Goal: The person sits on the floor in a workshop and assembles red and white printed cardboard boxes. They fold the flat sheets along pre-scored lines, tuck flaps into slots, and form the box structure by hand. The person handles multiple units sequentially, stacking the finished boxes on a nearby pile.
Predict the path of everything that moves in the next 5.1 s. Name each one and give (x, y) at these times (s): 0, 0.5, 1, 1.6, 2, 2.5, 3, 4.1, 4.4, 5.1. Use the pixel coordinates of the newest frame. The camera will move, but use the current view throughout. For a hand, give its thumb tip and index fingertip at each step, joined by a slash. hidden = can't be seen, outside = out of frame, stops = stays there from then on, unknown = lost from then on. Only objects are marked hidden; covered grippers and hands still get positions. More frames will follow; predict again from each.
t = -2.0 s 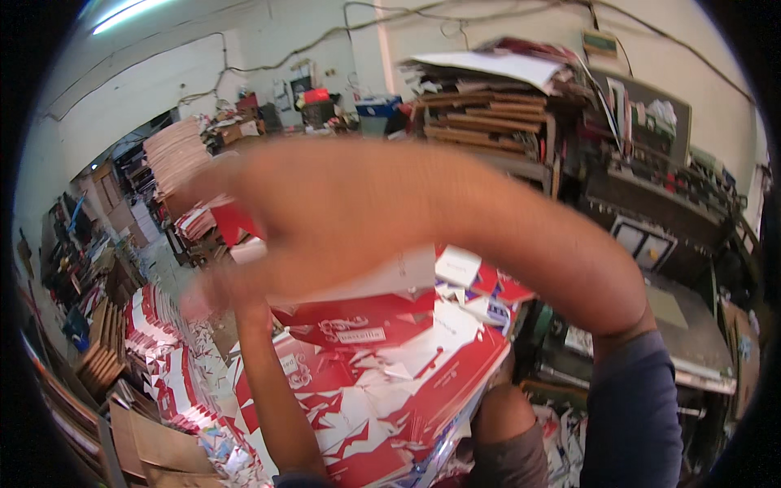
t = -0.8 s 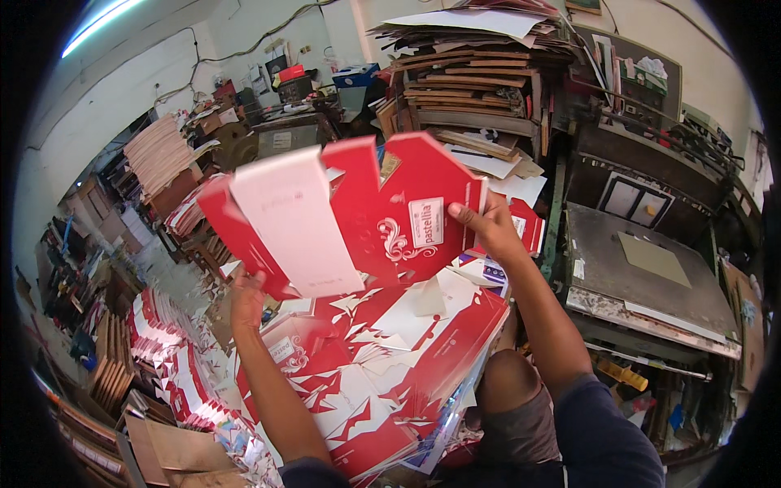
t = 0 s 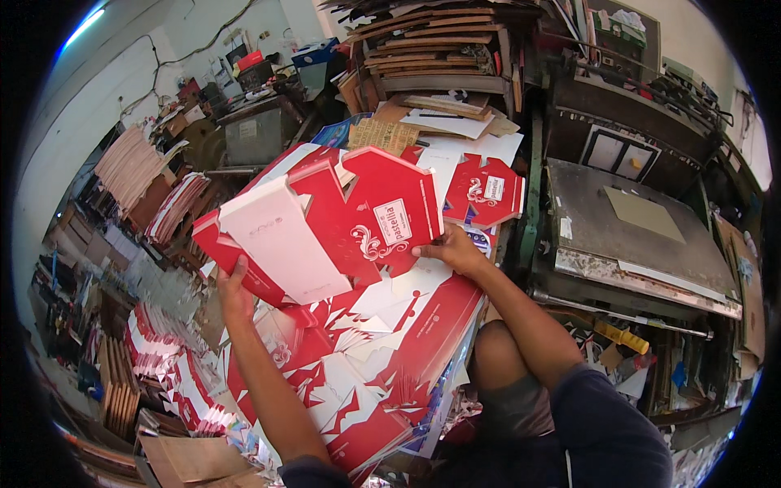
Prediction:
stack of red and white die-cut box blanks: (323, 228) (312, 210) (319, 232) (266, 181) (242, 176) (214, 200) (181, 207) (341, 222) (332, 215) (323, 235)
left hand: (242, 255)/(234, 240) (217, 248)/(206, 230) (243, 263)/(237, 247) (170, 267)/(175, 247) (151, 277)/(160, 255) (144, 312)/(146, 287) (147, 266)/(153, 251) (283, 269)/(268, 248) (269, 266)/(258, 251) (220, 272)/(199, 252)
right hand: (414, 253)/(413, 231) (419, 231)/(421, 211) (415, 228)/(420, 211) (355, 266)/(351, 262) (322, 245)/(319, 208) (367, 202)/(346, 208) (357, 202)/(364, 210) (432, 211)/(431, 186) (438, 215)/(438, 196) (470, 192)/(479, 169)

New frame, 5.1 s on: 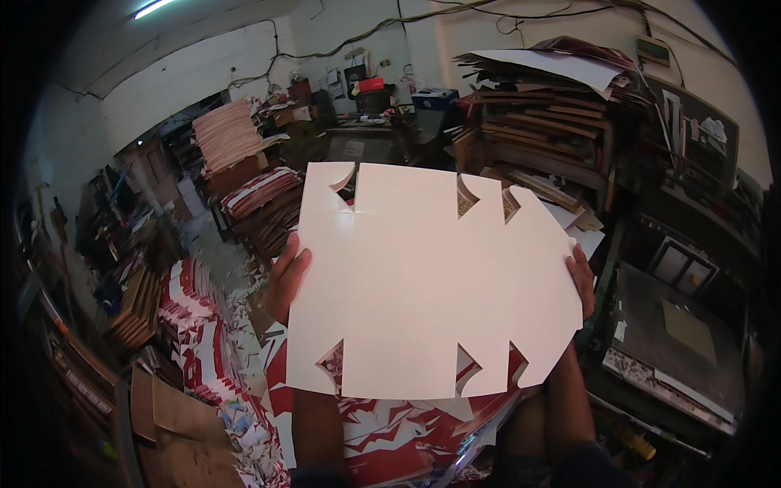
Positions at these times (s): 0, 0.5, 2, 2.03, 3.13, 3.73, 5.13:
left hand: (319, 278)/(304, 252) (305, 277)/(294, 248) (291, 262)/(290, 243) (293, 263)/(291, 243) (322, 271)/(313, 255) (334, 273)/(321, 259) (331, 268)/(318, 254)
right hand: (553, 278)/(565, 261) (542, 285)/(555, 263) (537, 285)/(556, 263) (536, 285)/(556, 263) (546, 275)/(563, 256) stops

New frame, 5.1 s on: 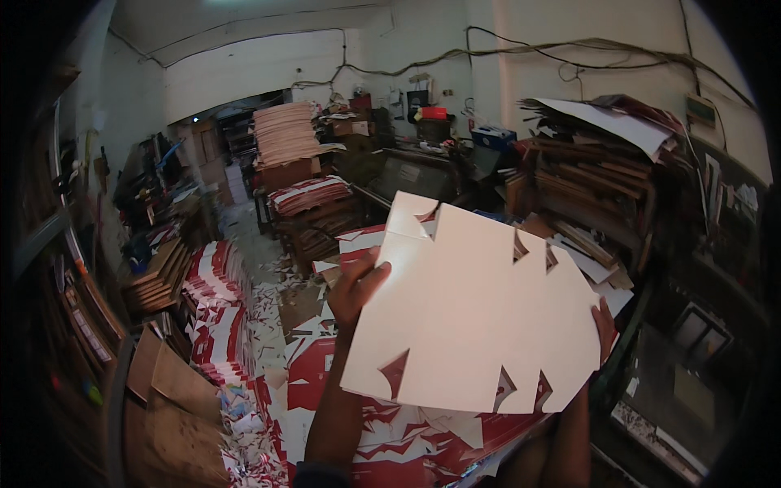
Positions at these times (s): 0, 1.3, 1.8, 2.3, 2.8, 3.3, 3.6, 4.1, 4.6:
stack of red and white die-cut box blanks: (476, 311) (572, 299) (559, 316) stops
left hand: (392, 282)/(384, 266) (539, 259)/(520, 258) (516, 312)/(498, 284) (496, 318)/(501, 285) (496, 318)/(503, 287) stops
right hand: (580, 321)/(595, 306) (625, 315)/(623, 324) (609, 336)/(621, 349) (603, 338)/(606, 350) (596, 375)/(617, 323) (597, 378)/(612, 324) (599, 375)/(613, 321) (596, 372)/(607, 322) (598, 356)/(618, 321)

